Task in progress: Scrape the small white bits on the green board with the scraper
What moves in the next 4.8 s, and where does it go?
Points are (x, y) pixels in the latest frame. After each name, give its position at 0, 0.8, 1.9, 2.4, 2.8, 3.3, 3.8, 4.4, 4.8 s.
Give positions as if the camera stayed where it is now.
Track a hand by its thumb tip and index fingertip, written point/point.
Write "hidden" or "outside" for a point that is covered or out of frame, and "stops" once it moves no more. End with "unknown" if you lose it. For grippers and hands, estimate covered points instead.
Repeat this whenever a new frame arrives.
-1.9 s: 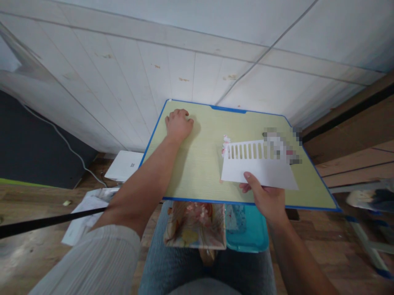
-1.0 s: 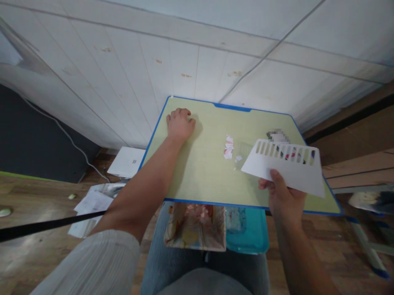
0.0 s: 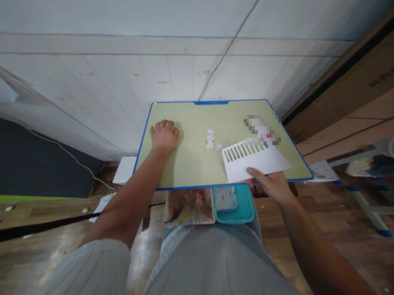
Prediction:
white slotted plastic scraper: (254, 160) (256, 157) (248, 157) (249, 158) (252, 132) (252, 133) (253, 151) (258, 156) (266, 147)
small white bit: (219, 146) (219, 146) (219, 146) (219, 146) (219, 146) (222, 149) (227, 175) (230, 168) (233, 163)
right hand: (245, 166)/(250, 174) (247, 161)/(251, 166) (237, 165)/(243, 173) (242, 165)/(246, 171) (239, 138)/(242, 143) (240, 140)/(243, 145) (243, 157)/(249, 165) (250, 161)/(256, 164) (254, 154)/(258, 159)

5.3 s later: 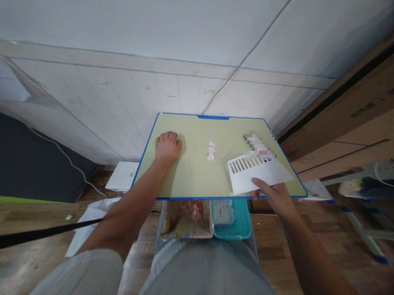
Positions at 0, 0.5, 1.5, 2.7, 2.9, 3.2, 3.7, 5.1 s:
white slotted plastic scraper: (259, 173) (256, 174) (236, 149) (240, 152) (239, 151) (244, 150) (257, 167) (257, 163)
small white bit: hidden hidden hidden (213, 167) (213, 166) (216, 162) (227, 181) hidden
right hand: (249, 178)/(253, 181) (248, 176)/(253, 180) (226, 156)/(226, 166) (230, 157)/(231, 164) (229, 157)/(231, 164) (233, 156)/(234, 164) (246, 174)/(248, 187) (246, 169)/(249, 174)

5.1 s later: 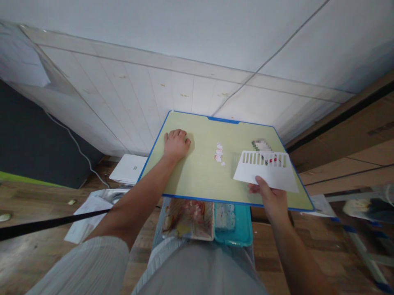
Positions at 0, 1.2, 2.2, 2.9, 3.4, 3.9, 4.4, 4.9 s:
white slotted plastic scraper: (265, 170) (253, 157) (259, 161) (250, 162) (247, 158) (249, 168) (259, 166) (256, 165)
small white bit: (223, 163) (223, 163) (223, 163) (220, 173) (221, 171) (222, 170) stops
right hand: (254, 175)/(255, 180) (243, 161)/(242, 168) (246, 165)/(245, 172) (240, 168)/(241, 175) (237, 164)/(238, 169) (239, 174)/(239, 186) (246, 171)/(249, 177) (242, 171)/(245, 180)

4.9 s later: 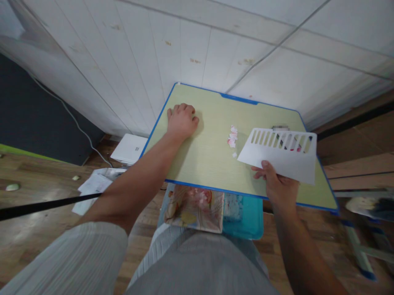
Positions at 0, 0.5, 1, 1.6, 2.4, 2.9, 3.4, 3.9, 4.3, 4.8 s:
white slotted plastic scraper: (280, 154) (276, 151) (263, 168) (264, 165) (267, 163) (261, 172) (262, 172) (263, 173) (281, 156) (279, 159)
small white bit: (235, 155) (235, 155) (235, 155) (235, 155) (235, 155) (235, 155) (235, 155) (235, 155) (235, 155) (237, 168)
right hand: (261, 160)/(261, 170) (259, 158)/(260, 167) (246, 176)/(247, 190) (247, 173)/(248, 185) (250, 169)/(251, 183) (244, 182)/(247, 188) (246, 181)/(249, 189) (248, 182)/(249, 194) (262, 160)/(262, 166) (264, 167)/(263, 179)

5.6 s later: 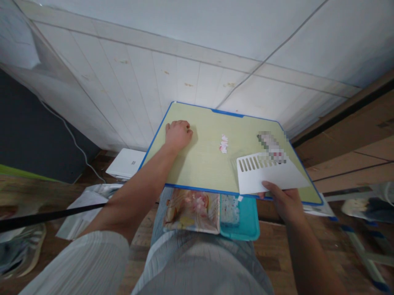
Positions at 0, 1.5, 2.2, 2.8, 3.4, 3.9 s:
white slotted plastic scraper: (270, 173) (262, 149) (266, 149) (266, 153) (275, 157) (269, 153)
small white bit: hidden (228, 156) (233, 159) (231, 159) (238, 160) (233, 161)
right hand: (260, 181)/(265, 191) (248, 151)/(249, 159) (252, 153)/(254, 159) (252, 153)/(251, 165) (259, 157)/(258, 168) (256, 155)/(256, 165)

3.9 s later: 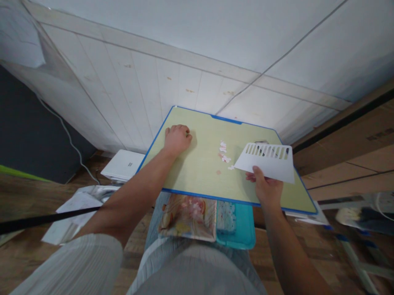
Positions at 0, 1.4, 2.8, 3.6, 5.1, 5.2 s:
white slotted plastic scraper: (266, 161) (267, 159) (255, 167) (239, 147) (246, 166) (244, 166)
right hand: (253, 162)/(253, 172) (255, 162)/(256, 168) (241, 172)/(241, 183) (228, 152)/(230, 158) (233, 173)/(232, 181) (232, 173)/(232, 181)

